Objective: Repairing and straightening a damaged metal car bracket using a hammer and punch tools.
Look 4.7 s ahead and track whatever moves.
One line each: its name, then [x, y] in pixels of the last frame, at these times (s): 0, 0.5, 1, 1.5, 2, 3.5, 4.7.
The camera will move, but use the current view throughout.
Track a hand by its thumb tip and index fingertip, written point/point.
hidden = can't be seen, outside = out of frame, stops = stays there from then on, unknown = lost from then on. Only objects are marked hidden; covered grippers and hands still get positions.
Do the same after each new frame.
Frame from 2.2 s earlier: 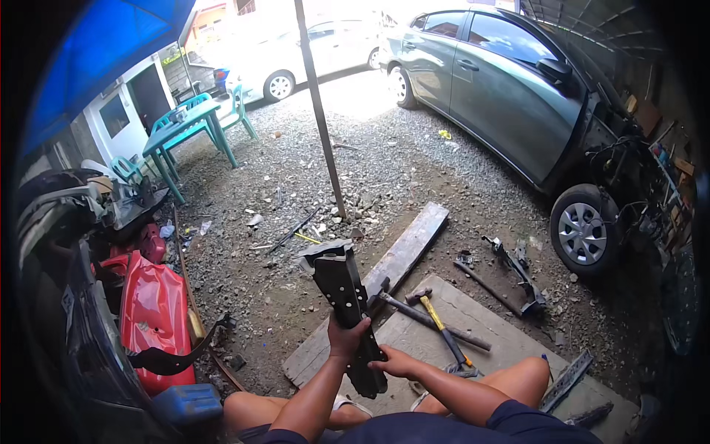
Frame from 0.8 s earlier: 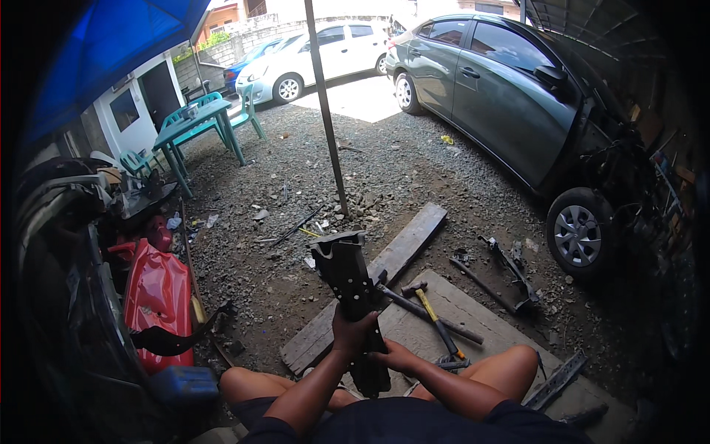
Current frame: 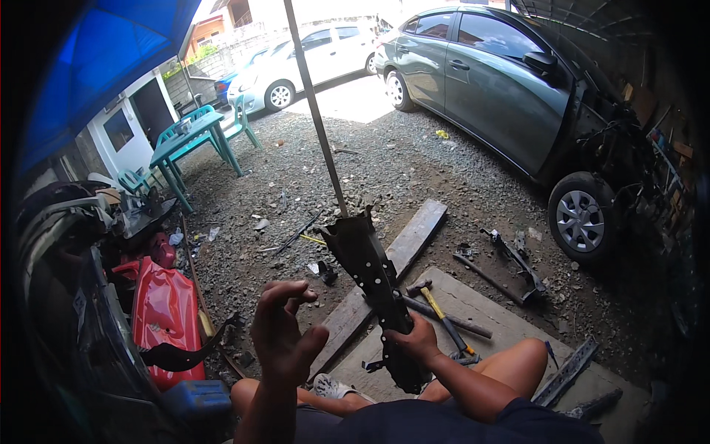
dark metal car bracket: [379, 294] [392, 290] [379, 282] [371, 315] [370, 325] [367, 313] [346, 293]
left hand: [323, 329]/[293, 279] outside [351, 343]/[335, 310] [344, 357]/[340, 344] [344, 366]/[346, 358] [324, 343]/[328, 344] [355, 298]/[356, 291]
right hand: [386, 332]/[400, 322] [392, 325]/[406, 320] [377, 290]/[380, 296] [366, 310]/[365, 312] [363, 321]/[364, 324] [371, 314]/[373, 320] [366, 327]/[359, 298]

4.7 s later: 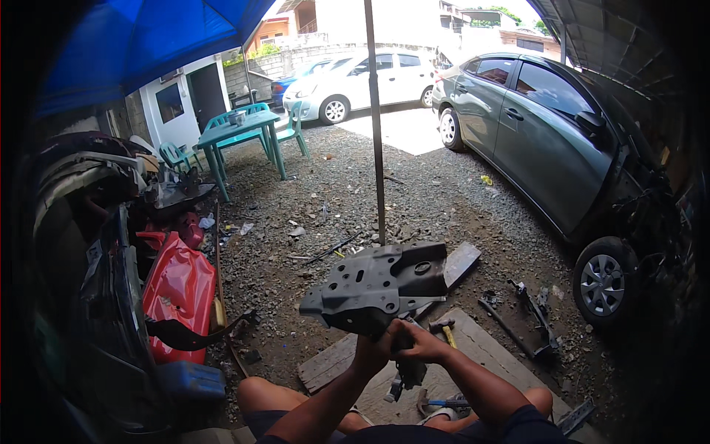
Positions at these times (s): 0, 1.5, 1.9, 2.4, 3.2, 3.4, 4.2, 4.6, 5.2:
dark metal car bracket: [383, 316] [355, 323] [353, 323] [340, 317] [353, 312] [351, 309] [368, 303] [399, 301] [380, 294]
left hand: [393, 323]/[394, 316] [349, 310]/[357, 301] [343, 300]/[355, 298] [332, 297]/[339, 295] [341, 281]/[361, 287] [339, 268]/[364, 281] [372, 273]/[402, 292] [396, 256]/[415, 283] [398, 299]/[390, 291]
right hand: [393, 352]/[391, 324] [399, 353]/[410, 328] [428, 360]/[440, 346] [426, 369]/[436, 359] [580, 414]/[567, 416] [570, 405]/[555, 402] [428, 366]/[432, 351] [375, 335]/[387, 314] [362, 297]/[359, 296]

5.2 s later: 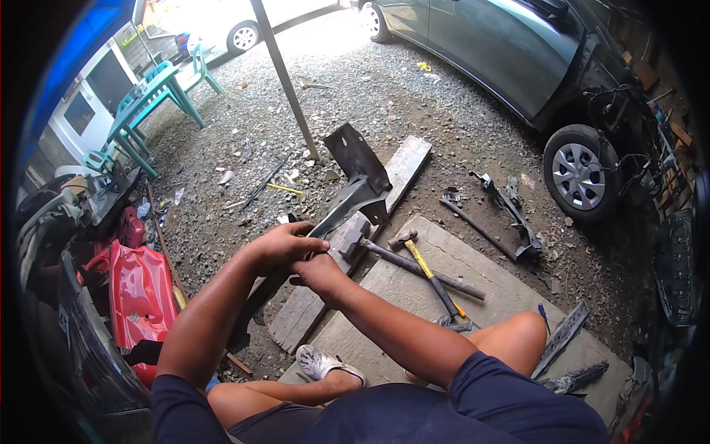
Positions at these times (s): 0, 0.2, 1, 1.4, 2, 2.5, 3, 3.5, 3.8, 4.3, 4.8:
dark metal car bracket: [305, 242] [311, 242] [286, 248] [283, 250] [311, 292] [308, 290] [289, 279] [288, 258] [308, 255] [316, 275] [313, 280]
long dark-handled sledgehammer: [410, 266] [410, 266] [410, 266] [410, 266] [404, 264] [408, 262] [384, 252] [379, 269] [355, 271] [374, 274] [378, 275]
left hand: [326, 245]/[319, 231] [316, 255]/[311, 240] [280, 270]/[285, 255] [281, 277]/[279, 258] [317, 321]/[302, 295] [319, 315]/[302, 293] [293, 308]/[283, 286] [295, 293]/[282, 273] [313, 286]/[298, 262] [326, 299]/[311, 277] [332, 302]/[310, 273]
right hand: [283, 255]/[282, 250] [284, 287]/[296, 276] [388, 265]/[390, 254] [394, 266]/[394, 252] [413, 279]/[411, 259] [438, 286]/[442, 269] [376, 257]/[373, 238] [357, 271]/[359, 266] [343, 274]/[345, 268] [369, 282]/[381, 277] [387, 287]/[394, 271]

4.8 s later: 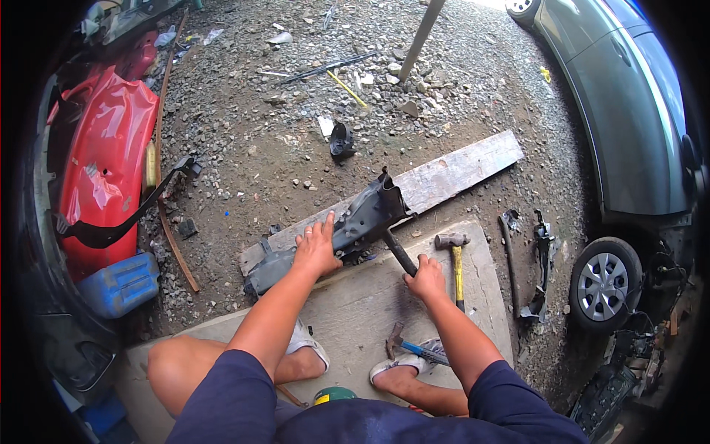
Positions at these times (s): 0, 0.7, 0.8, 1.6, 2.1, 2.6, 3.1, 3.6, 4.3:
dark metal car bracket: [336, 236] [326, 261] [326, 261] [344, 242] [335, 251] [335, 251] [337, 231] [338, 236] [336, 240]
long dark-handled sledgehammer: [406, 262] [425, 283] stops
yellow-handled ball-peen hammer: [458, 275] [458, 275] [458, 275] [458, 275] [456, 273] [485, 283] [492, 273] hidden [519, 300]
left hand: [340, 268]/[331, 217] [273, 302]/[248, 253] [265, 300]/[239, 251] [331, 274]/[313, 232] [198, 233]/[189, 198] [277, 270]/[269, 222] [341, 261]/[313, 223] [342, 267]/[316, 223] [333, 274]/[313, 219]
right hand: [406, 279]/[421, 265] [415, 338]/[416, 331] [415, 336]/[416, 329] [409, 351]/[408, 344] [449, 312]/[464, 302] [491, 331]/[484, 332] [459, 334]/[468, 304] [673, 275]/[694, 245] [495, 360]/[529, 308]

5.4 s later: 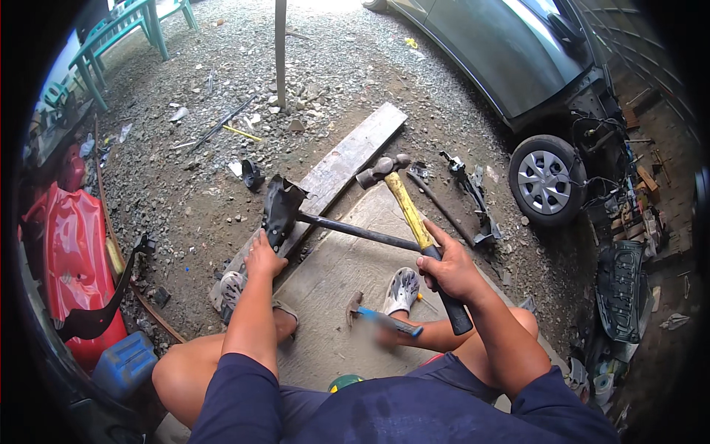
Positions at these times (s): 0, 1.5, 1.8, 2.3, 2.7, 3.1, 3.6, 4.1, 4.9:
dark metal car bracket: [273, 235] [270, 244] [270, 248] [270, 246] [270, 248] [270, 247] [271, 247] [270, 247] [267, 252]
yellow-handled ball-peen hammer: [412, 219] [549, 29] [343, 204] [570, 83] [365, 201] [574, 81] [424, 162] [351, 207] [388, 184]
left hand: [286, 265]/[258, 231] [279, 285]/[250, 251] [278, 288]/[250, 251] [281, 280]/[253, 256] [276, 285]/[253, 260] [277, 283]/[253, 258] [277, 284]/[253, 257] [276, 284]/[252, 256] [251, 275]/[226, 241]
right hand: [419, 260]/[424, 220] [519, 51]/[535, 20] [373, 224]/[376, 184] [559, 127]/[569, 92] [381, 249]/[378, 195] [546, 127]/[567, 87] [437, 202]/[437, 163] [375, 237]/[375, 191] [402, 226]/[400, 182]

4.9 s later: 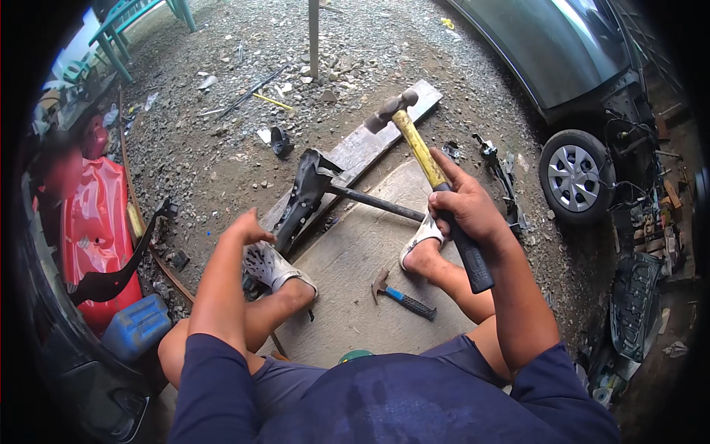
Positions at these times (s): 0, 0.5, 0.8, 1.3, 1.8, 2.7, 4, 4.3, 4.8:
yellow-handled ball-peen hammer: [423, 157] [458, 202] [412, 269] [415, 285] [425, 297] [413, 307] [403, 316] stops
bent steel pry bar: hidden hidden hidden hidden [284, 334] hidden [113, 332] [365, 207] [379, 216]
left hand: [273, 241]/[250, 207] [179, 223]/[169, 188] [206, 265]/[196, 237] [209, 287]/[198, 285] [301, 349]/[291, 351] [262, 327]/[262, 324] [72, 283]/[95, 260] [305, 222]/[267, 184] [290, 231]/[278, 213]
right hand: [434, 200]/[434, 156] [452, 229]/[451, 212] [411, 285]/[409, 291] [416, 303]/[414, 299] [430, 318]/[430, 295] [432, 328]/[429, 306] [371, 368]/[359, 297] [405, 281]/[408, 280] [433, 279]/[435, 281]

